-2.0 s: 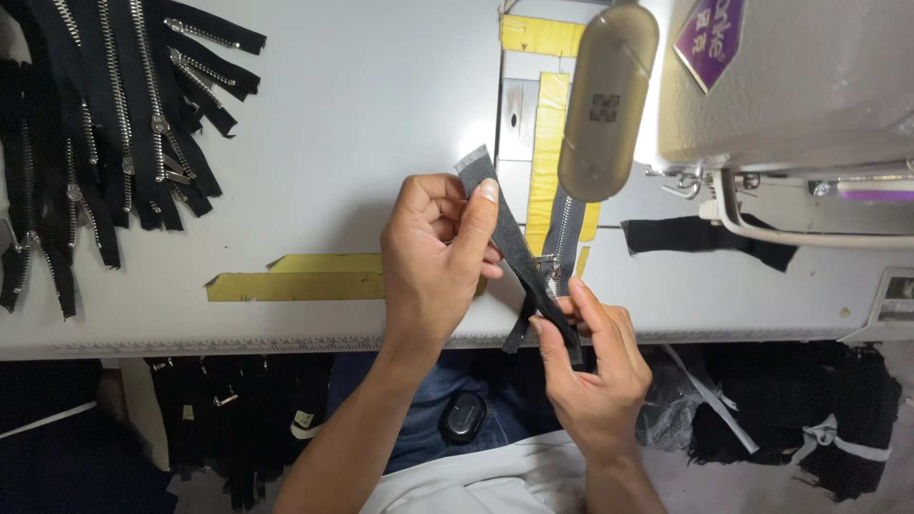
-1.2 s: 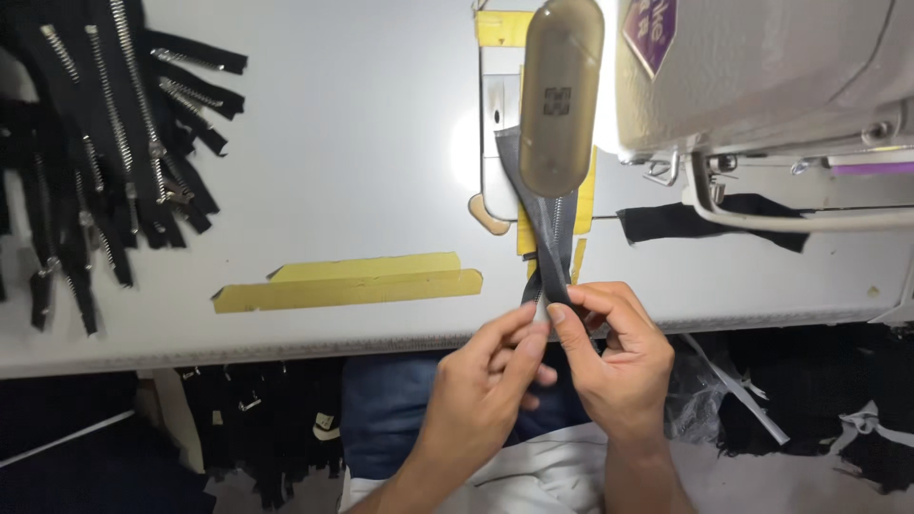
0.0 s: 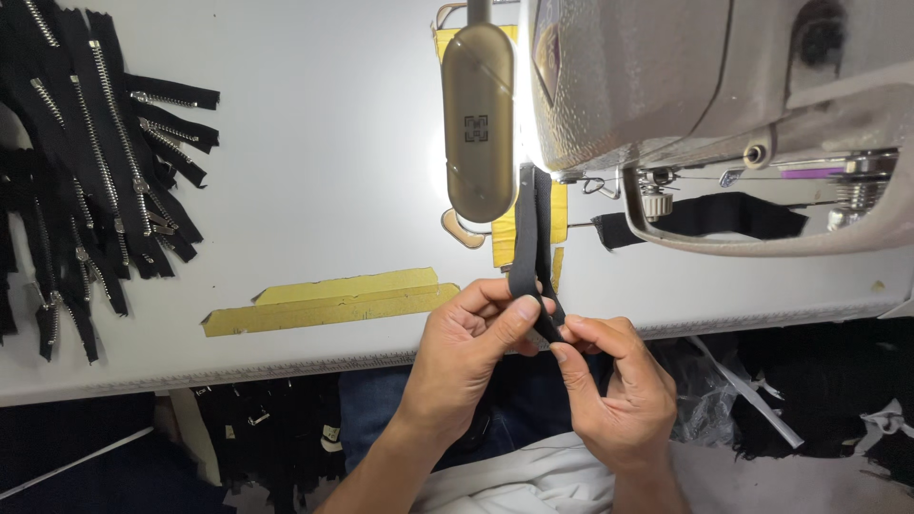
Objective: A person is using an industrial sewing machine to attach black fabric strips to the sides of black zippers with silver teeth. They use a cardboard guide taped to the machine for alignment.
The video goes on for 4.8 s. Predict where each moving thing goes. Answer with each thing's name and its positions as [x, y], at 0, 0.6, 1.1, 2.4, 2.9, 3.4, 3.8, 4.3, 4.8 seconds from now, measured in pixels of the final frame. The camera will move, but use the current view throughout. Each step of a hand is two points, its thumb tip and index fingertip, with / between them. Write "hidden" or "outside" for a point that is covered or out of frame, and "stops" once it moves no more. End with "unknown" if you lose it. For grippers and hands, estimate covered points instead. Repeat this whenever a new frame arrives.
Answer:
black fabric strip: [526, 274] [489, 328] [467, 355] [463, 318] [471, 291] [479, 311] [476, 319] [502, 282] [539, 258]
left hand: [532, 305]/[540, 290] [458, 325]/[461, 301] [399, 362]/[427, 380] [393, 317]/[410, 322] [416, 277]/[415, 263] [417, 314]/[400, 263] [426, 324]/[420, 296] [490, 274]/[490, 229] [516, 245]/[509, 214]
right hand: [559, 346]/[571, 326] [551, 341]/[551, 329] [547, 334]/[535, 318] [513, 342]/[500, 314] [514, 315]/[510, 293] [529, 316]/[522, 302] [502, 335]/[512, 292] [510, 289]/[508, 276] [548, 221]/[553, 212]

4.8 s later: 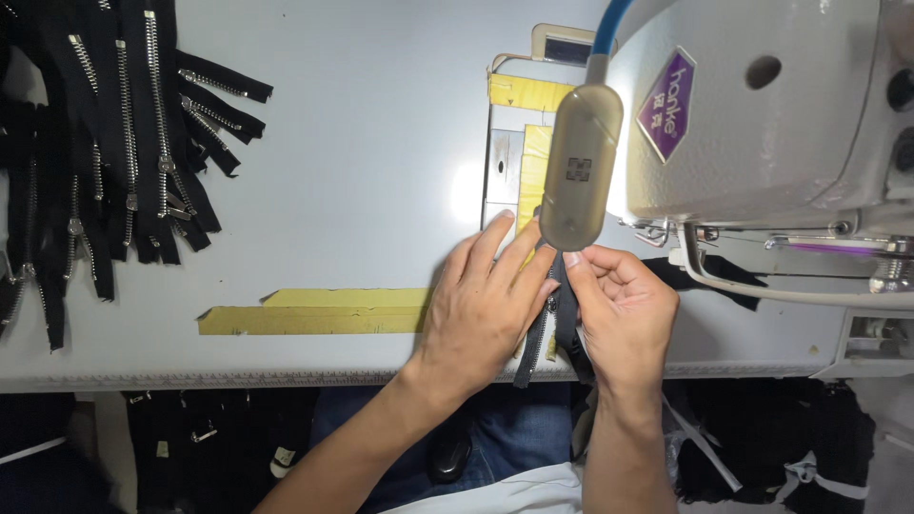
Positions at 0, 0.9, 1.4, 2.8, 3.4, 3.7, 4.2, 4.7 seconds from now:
black fabric strip: [566, 293] [557, 298] [557, 291] [551, 294] [547, 284] [575, 282] [561, 282] [553, 281]
black zipper with silver teeth: [554, 274] [538, 273] [544, 270] [537, 285] [533, 281] stops
left hand: [554, 278]/[551, 248] [531, 325]/[523, 327] [531, 258]/[536, 240] [554, 227]/[529, 235] [547, 214]/[549, 211] [540, 206]/[547, 212] [554, 216]/[539, 223] [541, 216]/[513, 227]
right hand: [572, 260]/[576, 252] [563, 261]/[562, 263] [567, 255]/[563, 256] [552, 350]/[560, 327] [550, 348]/[556, 342] [590, 338]/[604, 325] [561, 370]/[576, 337] [555, 362]/[552, 355]

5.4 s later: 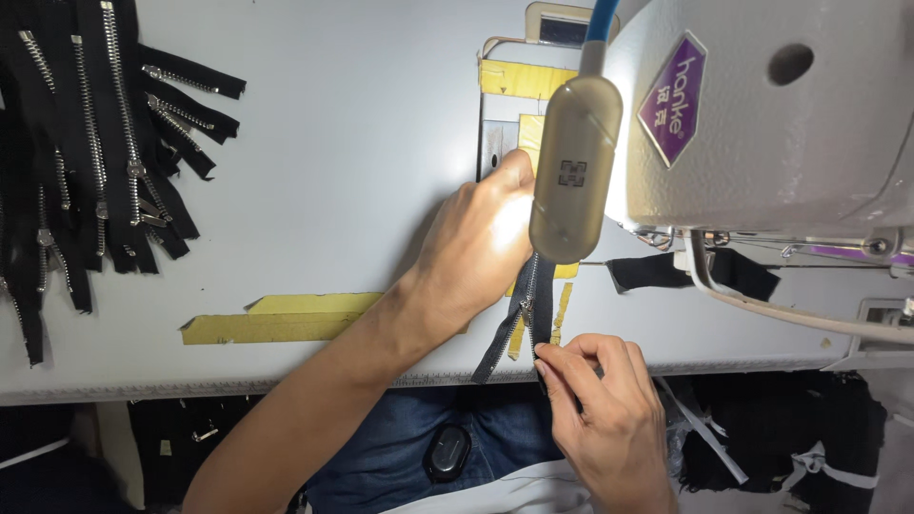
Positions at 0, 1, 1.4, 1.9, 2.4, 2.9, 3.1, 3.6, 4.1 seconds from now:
black fabric strip: [544, 283] [558, 297] [547, 294] [541, 293] [534, 289] [545, 291] [539, 291] [542, 293] [544, 298]
left hand: [517, 214]/[516, 221] [553, 235]/[546, 231] [539, 212]/[547, 226] [554, 197]/[544, 204] [552, 197]/[540, 195] [532, 252]/[540, 229] [525, 256]/[538, 232] [535, 240]/[547, 231] [540, 239]/[540, 234]
right hand: [546, 361]/[540, 350] [573, 257]/[582, 232] [557, 252]/[568, 233] [553, 238]/[562, 237] [553, 240]/[559, 217] [571, 249]/[552, 226] [559, 248]/[548, 229] [560, 260]/[550, 246] [562, 264]/[545, 241]

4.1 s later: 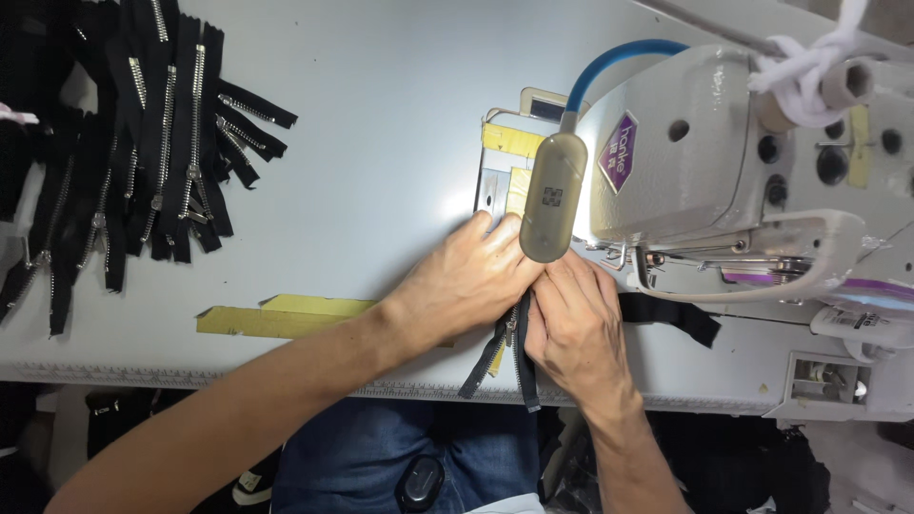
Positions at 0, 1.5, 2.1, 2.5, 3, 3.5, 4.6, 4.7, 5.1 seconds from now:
black fabric strip: [524, 314] [524, 303] [521, 299] [519, 303] [523, 297] [519, 300] [527, 301] [530, 300] [540, 301]
black zipper with silver teeth: [518, 306] [518, 298] [517, 298] [515, 301] [518, 294] [516, 298] [520, 295] [521, 295] [532, 287]
left hand: [524, 264]/[523, 260] [522, 259]/[522, 229] [522, 263]/[523, 233] [523, 261]/[522, 235] [515, 252]/[520, 244] [513, 254]/[516, 249] [519, 274]/[516, 265] [522, 272]/[522, 257] [533, 278]/[532, 257]
right hand: [540, 286]/[528, 266] [544, 268]/[534, 249] [542, 267]/[530, 247] [542, 266]/[531, 249] [543, 268]/[533, 248] [542, 272]/[532, 255] [519, 372]/[539, 337] [513, 369]/[539, 338] [526, 379]/[531, 351]

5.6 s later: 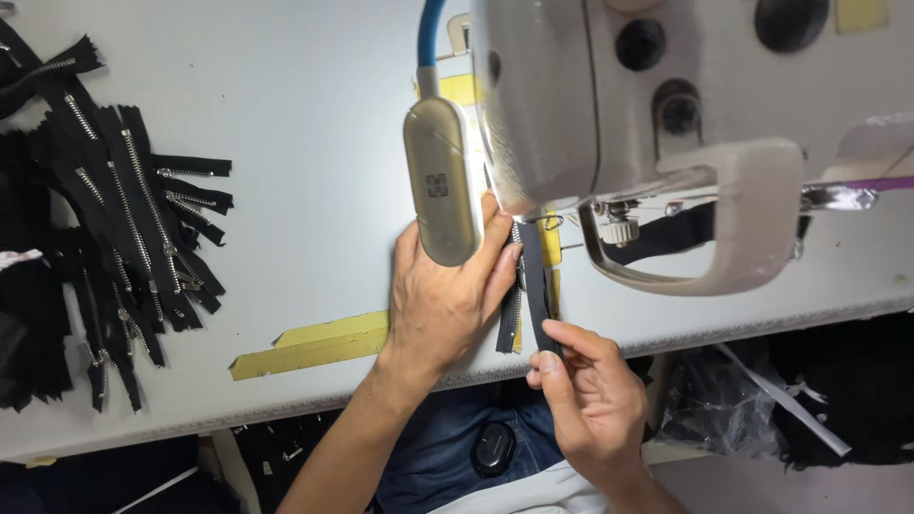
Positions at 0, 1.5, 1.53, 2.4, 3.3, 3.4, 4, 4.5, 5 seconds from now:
black fabric strip: [533, 264] [528, 255] [523, 255] [525, 271] [519, 245] [519, 247] [522, 250] [537, 260] [531, 267]
black zipper with silver teeth: [517, 253] [509, 247] [506, 248] [507, 296] [506, 254] [507, 255] [512, 258] [524, 253] [523, 256]
left hand: [513, 245]/[506, 209] [529, 314]/[539, 302] [527, 318]/[538, 304] [478, 246]/[507, 244] [510, 223]/[494, 203] [504, 224]/[507, 204] [491, 223]/[513, 209] [513, 210]/[521, 190] [499, 223]/[488, 219]
right hand: [546, 360]/[549, 326] [564, 357]/[568, 324] [572, 358]/[579, 324] [535, 291]/[531, 258] [619, 275]/[630, 251] [610, 228]/[606, 222] [557, 198]/[576, 250] [546, 204]/[544, 232] [563, 239]/[528, 225]

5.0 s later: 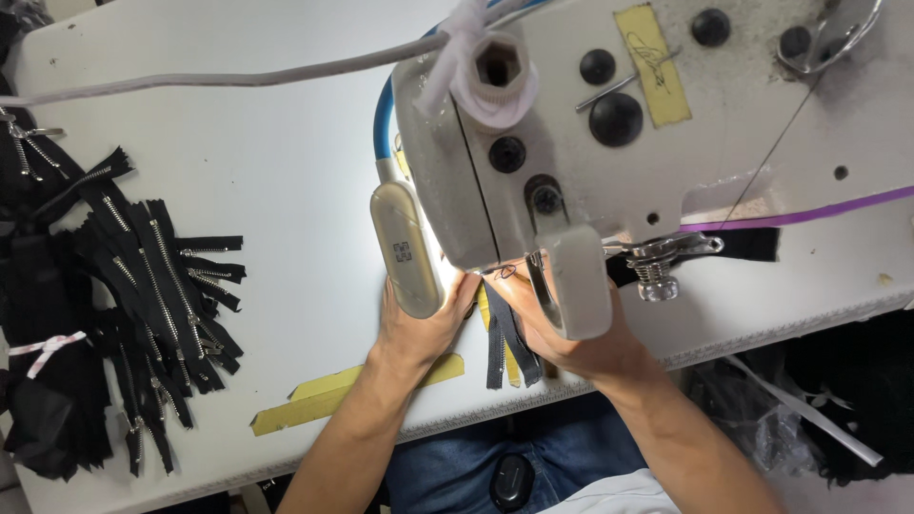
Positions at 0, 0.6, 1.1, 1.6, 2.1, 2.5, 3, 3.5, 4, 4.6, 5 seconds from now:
black fabric strip: [501, 307] [506, 300] [507, 297] [473, 276] [481, 277] [479, 274] [478, 271] [489, 307] [503, 276] stops
black zipper with silver teeth: [493, 298] [496, 295] [486, 296] [458, 285] [465, 287] [466, 284] [464, 277] [464, 281] [489, 286] [490, 281] [491, 272]
black fabric strip: [691, 248] [691, 248] [691, 248] [691, 248] [691, 248] [691, 248] [691, 248] [691, 248] [691, 248] [652, 299] [716, 285]
left hand: [473, 268]/[463, 266] [478, 259]/[461, 271] [456, 275]/[454, 277] [442, 268]/[437, 257] [433, 270]/[441, 262] [428, 263]/[438, 257] [430, 259]/[436, 242] [457, 329]/[453, 319] [485, 358]/[484, 333] [502, 324]/[517, 338] [511, 329]/[520, 352]
right hand: [522, 281]/[487, 272] [526, 271]/[539, 279] [546, 252]/[524, 242] [475, 258]/[460, 241] [486, 265]/[471, 242] [493, 265]/[474, 239] [481, 257]/[468, 233] [521, 302]/[515, 297] [521, 338]/[531, 291] [602, 335]/[601, 313] [697, 288]/[684, 278]

